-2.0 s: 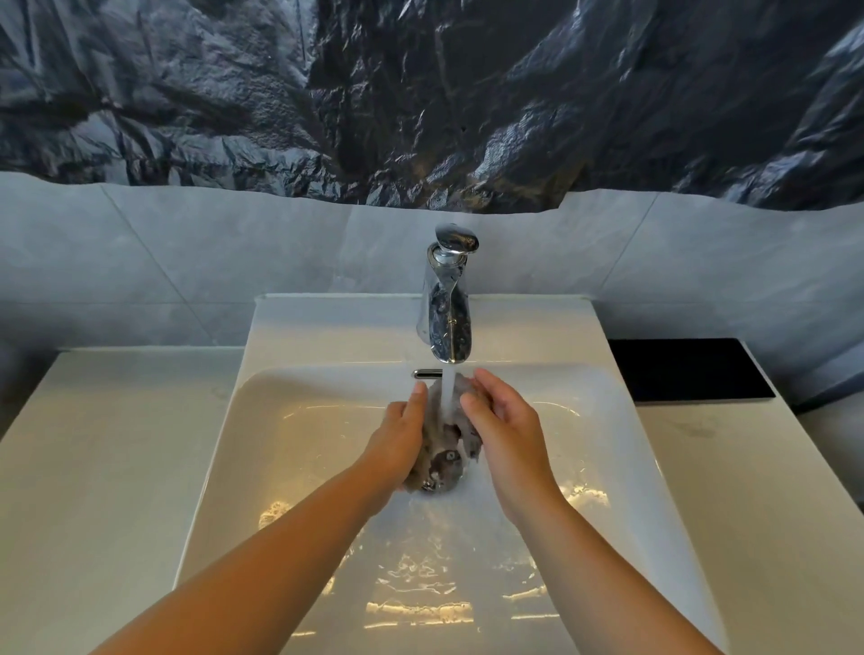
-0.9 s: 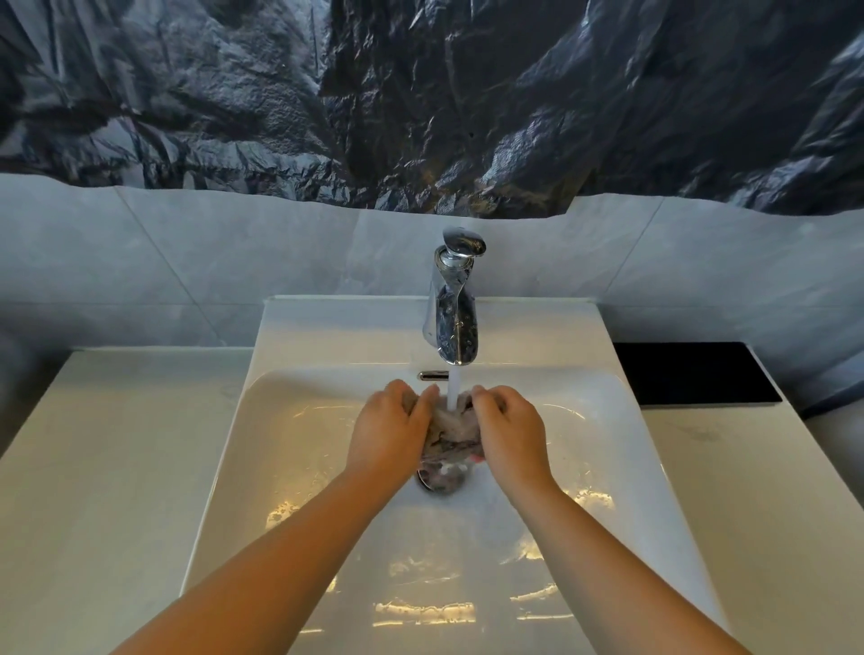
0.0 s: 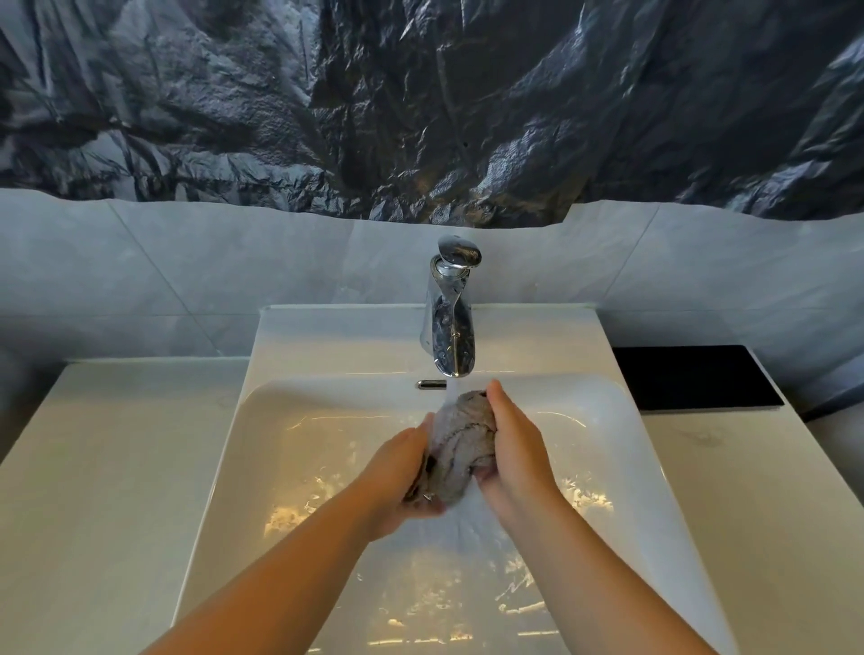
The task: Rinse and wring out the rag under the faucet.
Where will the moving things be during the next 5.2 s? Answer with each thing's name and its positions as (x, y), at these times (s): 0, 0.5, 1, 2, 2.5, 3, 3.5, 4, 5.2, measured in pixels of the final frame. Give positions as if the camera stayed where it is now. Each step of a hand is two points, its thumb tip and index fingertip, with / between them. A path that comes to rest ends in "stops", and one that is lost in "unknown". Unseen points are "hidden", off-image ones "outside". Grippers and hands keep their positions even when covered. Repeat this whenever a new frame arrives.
gray rag: (456, 447) (461, 461) (394, 469) (425, 537) (495, 558) (419, 547) (441, 484) (466, 500) (454, 552)
chrome faucet handle: (459, 253) (459, 253) (451, 252) (457, 276) stops
left hand: (438, 417)/(459, 448) (449, 400)/(470, 427) (395, 409)/(391, 431) (369, 443)/(348, 473) (475, 513)/(453, 504) (348, 440)/(353, 453) (305, 406)/(322, 412) (289, 442)/(308, 449) (342, 411)/(355, 422)
right hand: (484, 383)/(460, 398) (460, 408)/(451, 436) (451, 296)/(454, 234) (443, 457)/(455, 481) (464, 427)/(467, 458) (545, 443)/(568, 455) (548, 370)/(543, 396) (627, 364)/(609, 380) (570, 419)/(560, 421)

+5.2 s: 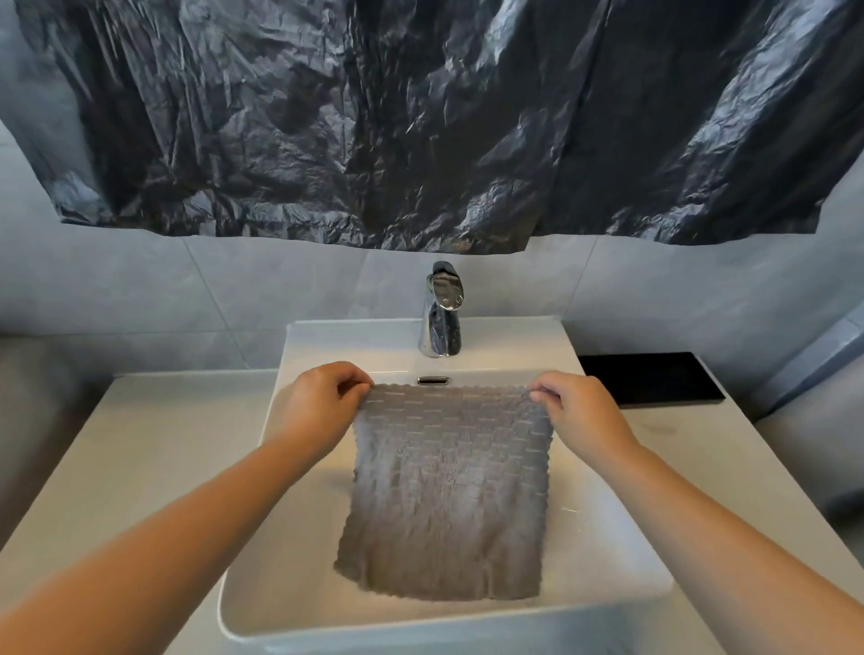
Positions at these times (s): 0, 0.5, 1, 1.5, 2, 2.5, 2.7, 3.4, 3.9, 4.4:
gray rag: (450, 489) (449, 485) (446, 519) (447, 529) (447, 533) (446, 529) (432, 530) (435, 537) (449, 540) (448, 537)
left hand: (364, 385)/(375, 391) (375, 401)/(385, 405) (363, 547)/(368, 535) (370, 519)/(353, 530) (392, 471)/(387, 462) (382, 478)/(372, 481) (375, 481)/(375, 484) (396, 490)/(397, 488) (433, 502)/(429, 496) (427, 500)/(427, 494)
right hand: (534, 390)/(527, 394) (530, 405)/(522, 408) (525, 544)/(514, 545) (528, 535)/(531, 550) (516, 478)/(517, 479) (515, 483)/(504, 482) (498, 491)/(476, 497) (493, 502)/(482, 499) (449, 487)/(447, 491) (440, 485)/(438, 488)

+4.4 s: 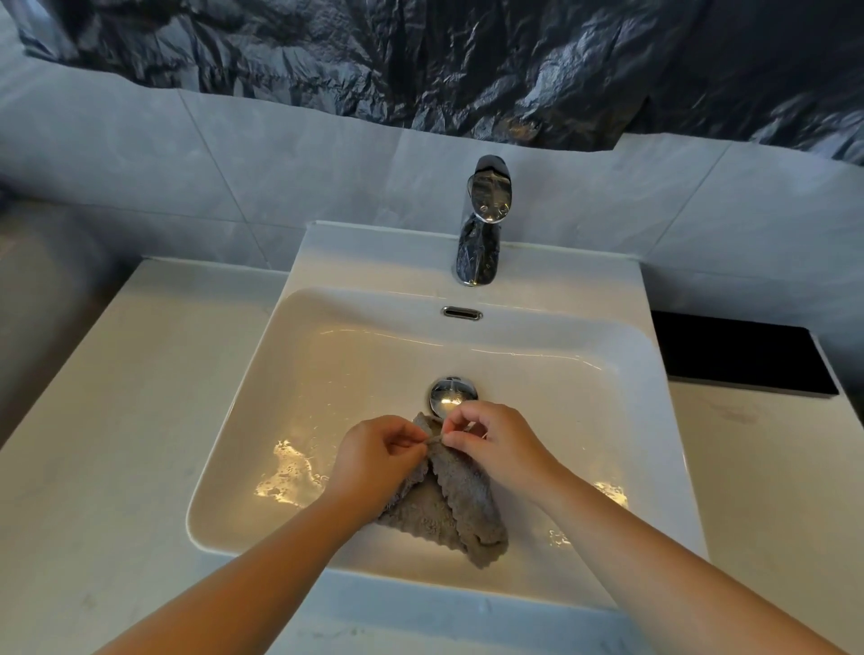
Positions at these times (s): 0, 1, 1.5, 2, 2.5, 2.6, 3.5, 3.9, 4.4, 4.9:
gray rag: (443, 494) (351, 402) (334, 403) (365, 454) (373, 449) (374, 453) (396, 415) (404, 393) (393, 409) (406, 457)
left hand: (426, 448)/(428, 441) (275, 331)/(290, 323) (263, 328)/(281, 318) (326, 390)/(338, 392) (333, 414)/(345, 416) (319, 449)/(331, 450) (369, 414)/(373, 413) (356, 311)/(355, 363) (374, 346)/(385, 385) (406, 487)/(436, 500)
right hand: (444, 435)/(440, 438) (405, 362)/(413, 356) (377, 370)/(399, 348) (421, 426)/(431, 428) (411, 445)/(413, 432) (407, 480)/(405, 465) (444, 376)/(445, 373) (462, 346)/(445, 367) (423, 407)/(439, 349) (436, 405)/(441, 381)

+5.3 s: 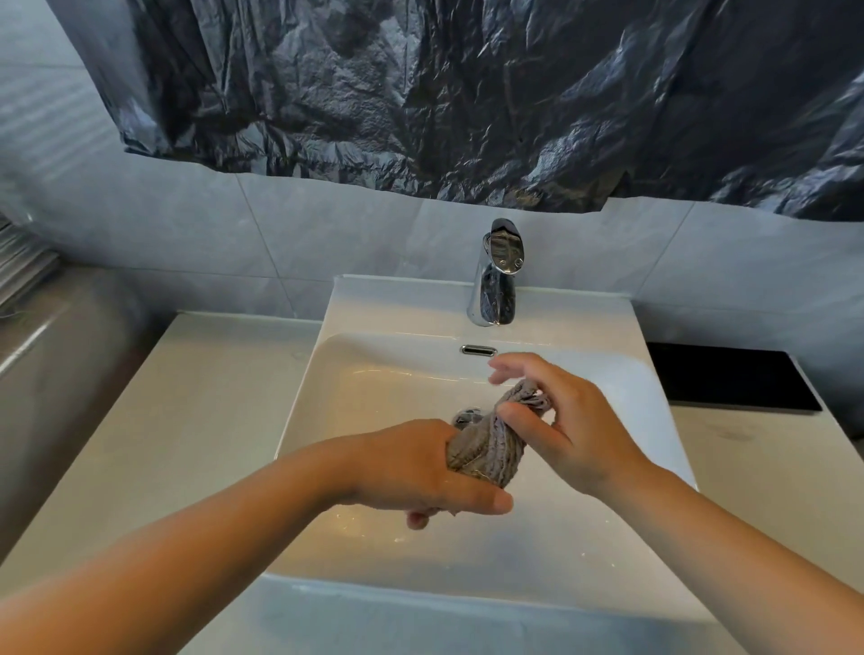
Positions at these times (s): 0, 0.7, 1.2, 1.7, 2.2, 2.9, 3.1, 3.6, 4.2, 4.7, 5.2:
gray rag: (489, 442) (474, 437) (504, 454) (475, 442) (491, 437) (501, 438) (508, 444) (505, 439) (531, 455) (699, 543) (838, 495)
left hand: (513, 500)/(470, 492) (469, 460)/(458, 425) (471, 459)/(478, 478) (486, 475)/(454, 458) (486, 447)/(469, 427) (498, 428)/(513, 455) (523, 436)/(541, 466) (508, 457)/(496, 451) (535, 471)/(519, 455) (688, 500)/(656, 542) outside/(862, 481)
right hand: (502, 394)/(487, 363) (489, 385)/(488, 403) (530, 443)/(519, 366) (493, 394)/(492, 443) (500, 423)/(491, 447) (547, 427)/(537, 380) (557, 377)/(529, 374) (511, 388)/(530, 439) (562, 426)/(550, 439) (761, 523)/(771, 473) outside/(818, 492)

